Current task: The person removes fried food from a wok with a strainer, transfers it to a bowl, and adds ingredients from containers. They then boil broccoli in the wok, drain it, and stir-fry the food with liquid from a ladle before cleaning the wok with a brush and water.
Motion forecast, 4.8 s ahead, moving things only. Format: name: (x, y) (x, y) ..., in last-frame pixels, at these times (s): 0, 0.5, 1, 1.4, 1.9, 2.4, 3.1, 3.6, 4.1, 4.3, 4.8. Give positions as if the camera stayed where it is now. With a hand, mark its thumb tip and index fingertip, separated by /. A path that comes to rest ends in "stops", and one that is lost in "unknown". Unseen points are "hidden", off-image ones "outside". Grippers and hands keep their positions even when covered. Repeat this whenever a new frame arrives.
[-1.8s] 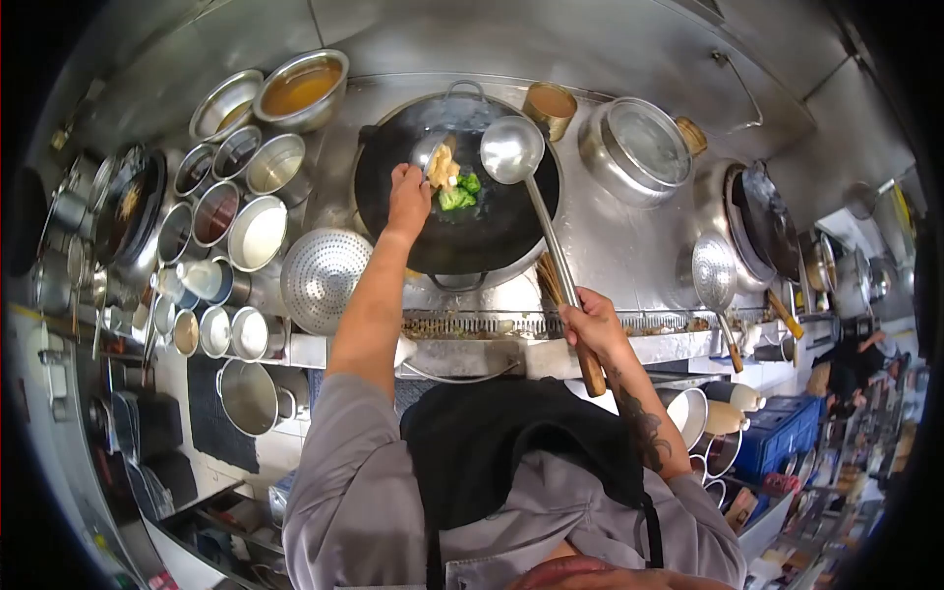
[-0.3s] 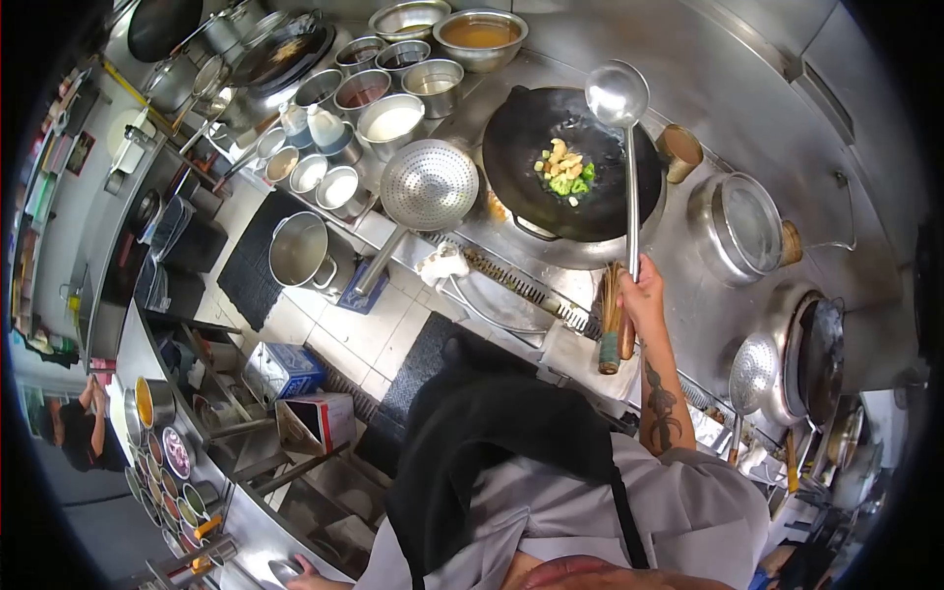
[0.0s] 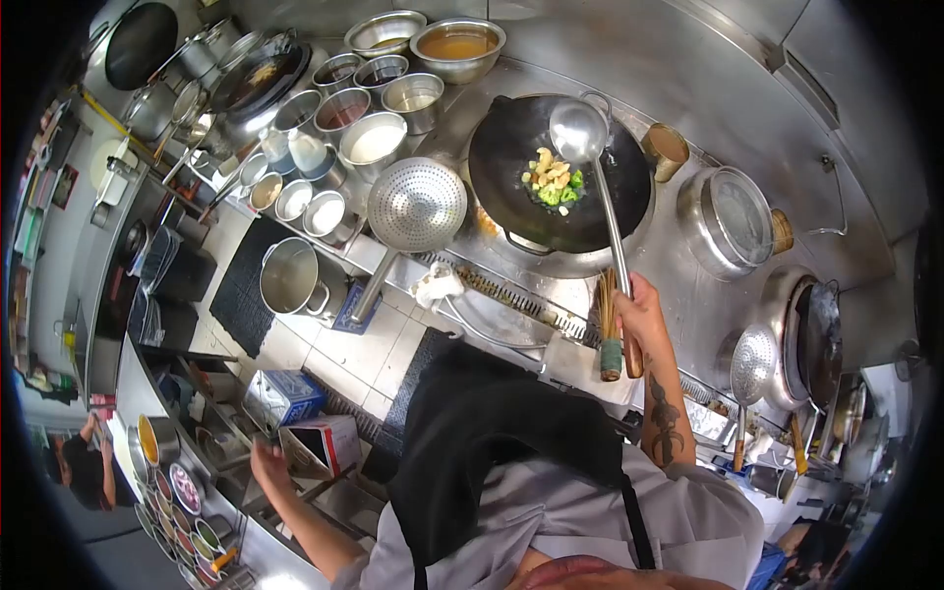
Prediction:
long steel ladle with wooden handle: (605, 199) (497, 160) (421, 164) (411, 160) (410, 152) (419, 150) (423, 157) (434, 153) (571, 192) (587, 202) (608, 214)
small white cloth: (438, 285) (438, 285) (438, 285) (438, 285) (438, 285) (438, 285) (438, 285) (438, 285) (444, 283) (446, 283) (456, 259)
left hand: (256, 442)/(262, 445) (382, 143)/(379, 129) (383, 159)/(379, 141) (385, 156)/(377, 140) (385, 156)/(380, 144) (406, 135)/(408, 137) (384, 156)/(379, 149) (421, 125)/(424, 118) (430, 279)/(435, 250) (436, 303)/(437, 264) (461, 238)/(473, 245)
right hand: (615, 292)/(614, 280) (509, 255)/(508, 243) (427, 231)/(428, 229) (414, 223)/(417, 222) (412, 213)/(413, 214) (419, 210)/(421, 215) (422, 216)/(421, 214) (443, 216)/(439, 213) (563, 266)/(563, 259) (578, 271)/(577, 268) (600, 277)/(598, 267)

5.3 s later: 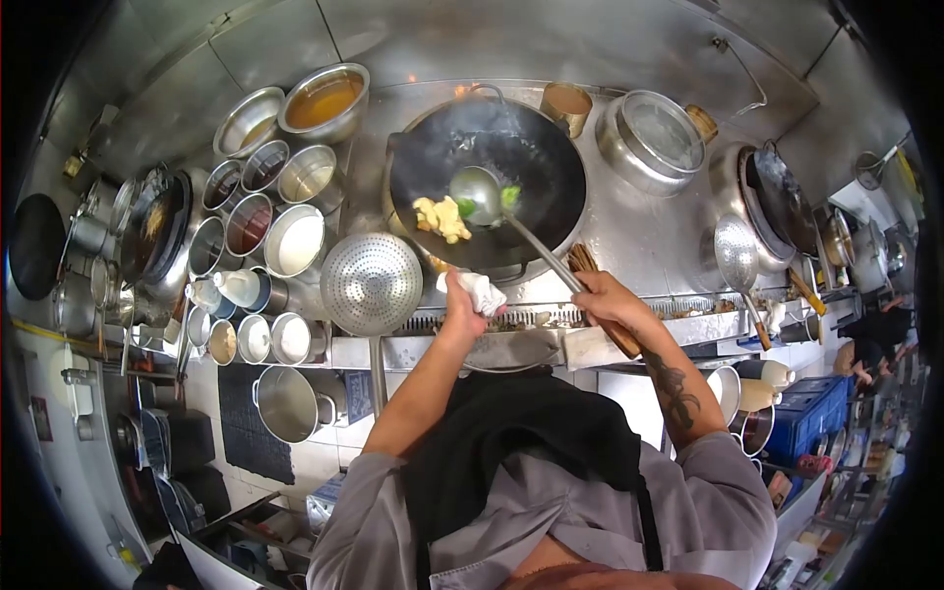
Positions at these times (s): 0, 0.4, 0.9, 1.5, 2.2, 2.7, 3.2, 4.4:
long steel ladle with wooden handle: (531, 240) (527, 241) (546, 241) (572, 240) (557, 278) (570, 237) (569, 216) (538, 272)
black two-handled wok: (487, 183) (486, 181) (488, 185) (493, 199) (491, 205) (491, 191) (489, 233) (489, 219)
small white cloth: (475, 291) (482, 278) (481, 279) (490, 305) (483, 311) (476, 299) (483, 355) (484, 310)
broccoli and fried food pieces: (450, 215) (479, 209) (483, 213) (497, 171) (487, 197) (497, 169) (496, 150) (490, 196)
left hand: (451, 270)/(482, 276) (478, 256)/(494, 263) (497, 268)/(497, 271) (499, 296)/(500, 298) (493, 289)/(499, 290) (488, 290)/(488, 289) (498, 332)/(499, 331) (496, 289)/(499, 290)
right hand: (576, 300)/(571, 297) (561, 299)/(561, 289) (606, 293)/(597, 269) (634, 290)/(622, 273) (639, 321)/(620, 300) (644, 282)/(632, 268) (637, 268)/(626, 253) (622, 323)/(604, 298)

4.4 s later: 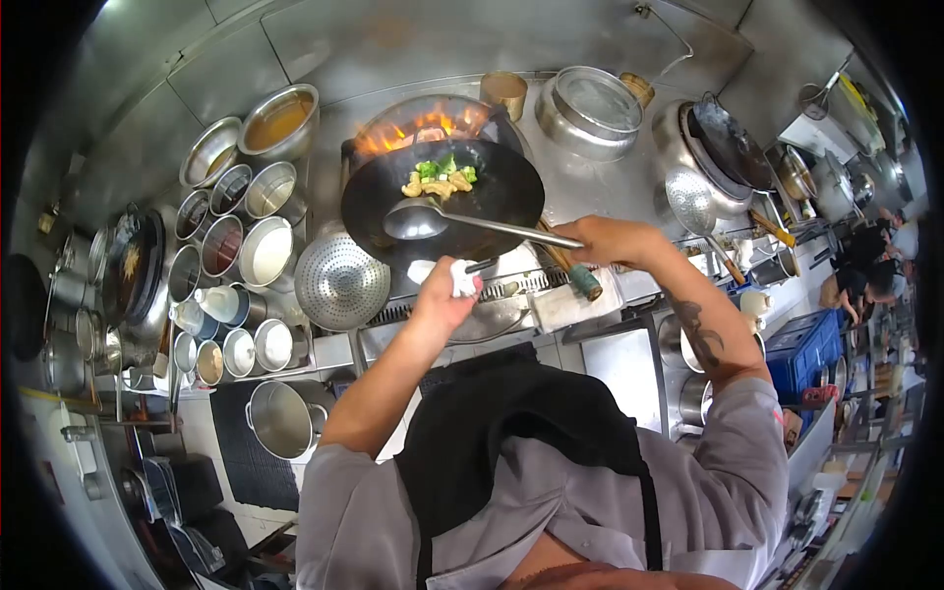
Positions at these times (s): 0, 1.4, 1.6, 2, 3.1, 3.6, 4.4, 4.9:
long steel ladle with wooden handle: (487, 224) (497, 196) (495, 215) (498, 188) (507, 255) (596, 267) (621, 329) (622, 308)
black two-handled wok: (443, 201) (438, 188) (435, 187) (442, 192) (485, 221) (540, 239) (587, 296) (577, 269)
small white cloth: (447, 276) (429, 268) (430, 262) (445, 300) (436, 308) (477, 335) (508, 382) (507, 348)
broccoli and fried food pieces: (440, 178) (431, 160) (428, 183) (436, 148) (466, 197) (543, 190) (567, 289) (556, 266)
left hand: (454, 252)/(456, 252) (438, 263)/(438, 265) (437, 248)/(440, 249) (452, 288)/(453, 286) (449, 295)/(449, 298) (490, 326)/(491, 329) (524, 372)/(526, 375) (523, 339)/(523, 341)
right hand: (574, 256)/(553, 237) (578, 223)/(566, 213) (582, 243)/(565, 234) (563, 220)/(560, 211) (545, 293)/(533, 292) (608, 352)/(602, 319) (635, 422)/(644, 382) (612, 431)/(633, 402)

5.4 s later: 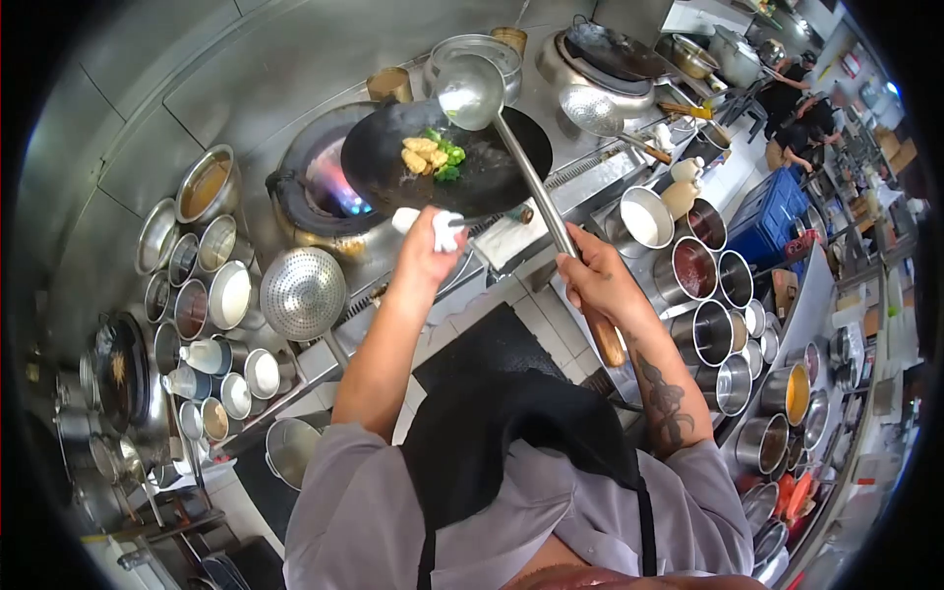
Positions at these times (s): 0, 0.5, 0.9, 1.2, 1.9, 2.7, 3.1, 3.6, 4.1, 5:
long steel ladle with wooden handle: (527, 170) (531, 225) (644, 327) (740, 465) (729, 564) (713, 516) (694, 520) (677, 519) (723, 557) (752, 541)
black two-handled wok: (447, 159) (509, 182) (604, 246) (650, 293) (704, 383) (723, 422) (708, 430) (697, 437) (696, 428) (452, 183)
small white cloth: (434, 227) (460, 263) (524, 311) (575, 353) (636, 451) (659, 460) (648, 453) (648, 452) (650, 452) (420, 302)
broccoli and fried food pieces: (432, 155) (491, 164) (608, 237) (759, 334) (746, 522) stops
left hand: (439, 206)/(440, 210) (475, 256)/(474, 258) (538, 306)/(541, 314) (590, 348)/(591, 353) (651, 448)/(650, 448) (669, 463)/(666, 465) (657, 458)/(654, 460) (657, 458)/(653, 460) (659, 453)/(656, 457) (425, 280)/(436, 281)
right hand: (559, 259)/(554, 230) (556, 278)/(548, 273) (656, 389)/(641, 373) (701, 531)/(704, 500) (685, 575)/(699, 576) (658, 562)/(678, 546) (648, 582)/(661, 559) (637, 588)/(641, 565) outside/(682, 581) (710, 548)/(716, 545)

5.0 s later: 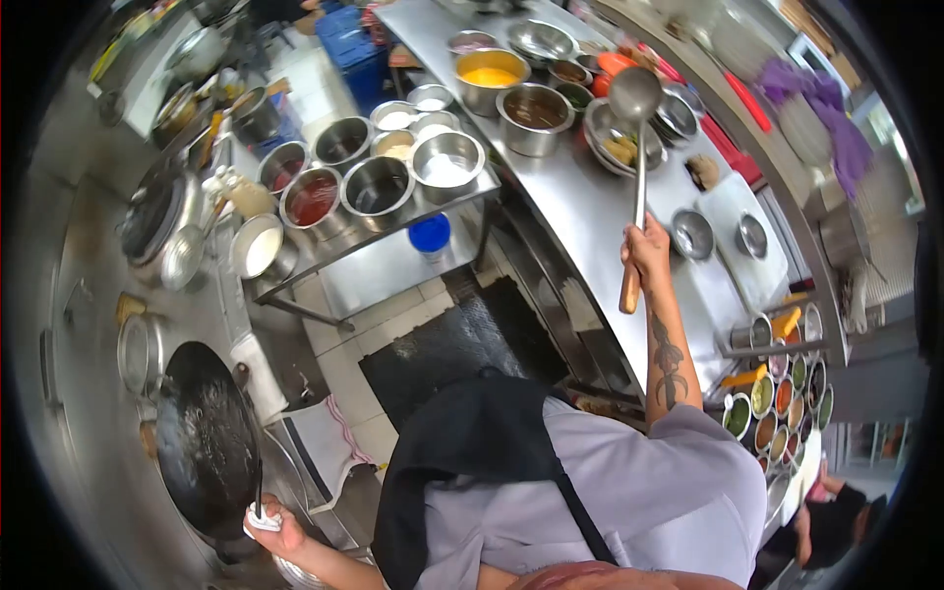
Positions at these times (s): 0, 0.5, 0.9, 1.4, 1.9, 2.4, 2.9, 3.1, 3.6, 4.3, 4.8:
long steel ladle with wooden handle: (640, 162) (260, 126) (132, 290) (131, 336) (118, 387) (184, 483) (103, 464) (88, 401) (133, 354) (134, 439) (164, 492)
black two-handled wok: (207, 440) (215, 498) stops
small white cloth: (264, 516) (254, 514) (250, 508) (287, 523) (337, 526) (314, 538) (248, 499) (251, 501) (247, 503) (299, 533) (308, 517)
left hand: (247, 509)/(249, 501) (242, 517)/(241, 511) (238, 505)/(239, 503) (273, 519)/(284, 515) (321, 522)/(333, 521) (297, 546)/(305, 530) (234, 496)/(240, 496) (240, 496)/(243, 495) (237, 496)/(240, 498) (291, 519)/(298, 530) (317, 509)/(311, 532)
right hand: (627, 227)/(629, 215) (315, 224)/(313, 193) (177, 312)/(172, 305) (149, 341)/(151, 337) (124, 364)/(126, 372) (173, 447)/(180, 455) (127, 443)/(117, 442) (114, 385)/(105, 382) (141, 344)/(142, 343) (132, 401)/(138, 418) (161, 463)/(169, 474)

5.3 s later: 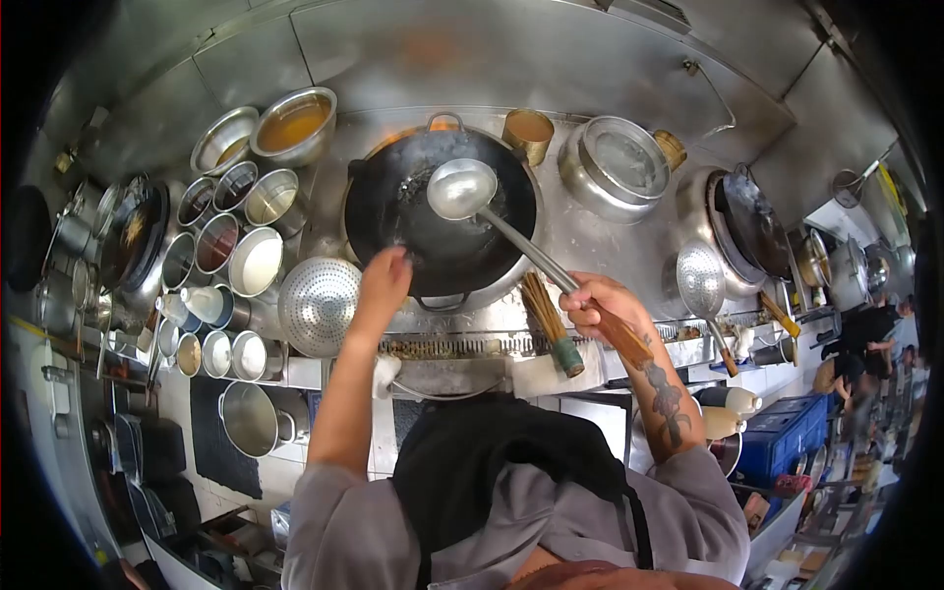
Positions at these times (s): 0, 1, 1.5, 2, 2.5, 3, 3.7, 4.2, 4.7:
long steel ladle with wooden handle: (519, 240) (445, 259) (403, 267) (371, 267) (376, 272) (352, 268) (362, 260) (394, 277) (528, 247)
bamboo wok brush: (552, 323) (552, 323) (555, 325) (649, 353) (447, 240) (451, 237) (429, 238) (472, 218) (642, 218)
left hand: (409, 268)/(400, 253) (453, 246)/(451, 254) (385, 267)/(391, 284) (312, 317)/(311, 303) (319, 313)/(320, 305) (307, 313)/(309, 298) (310, 303)/(308, 296) (365, 366)/(361, 375) (485, 361)/(481, 345)
right hand: (577, 295)/(556, 283) (484, 314)/(476, 304) (561, 351)/(570, 341) (658, 354)/(645, 361) (479, 254)/(476, 239) (473, 245)/(479, 233) (468, 251)/(470, 238) (501, 227)/(506, 215) (648, 260)/(657, 253)

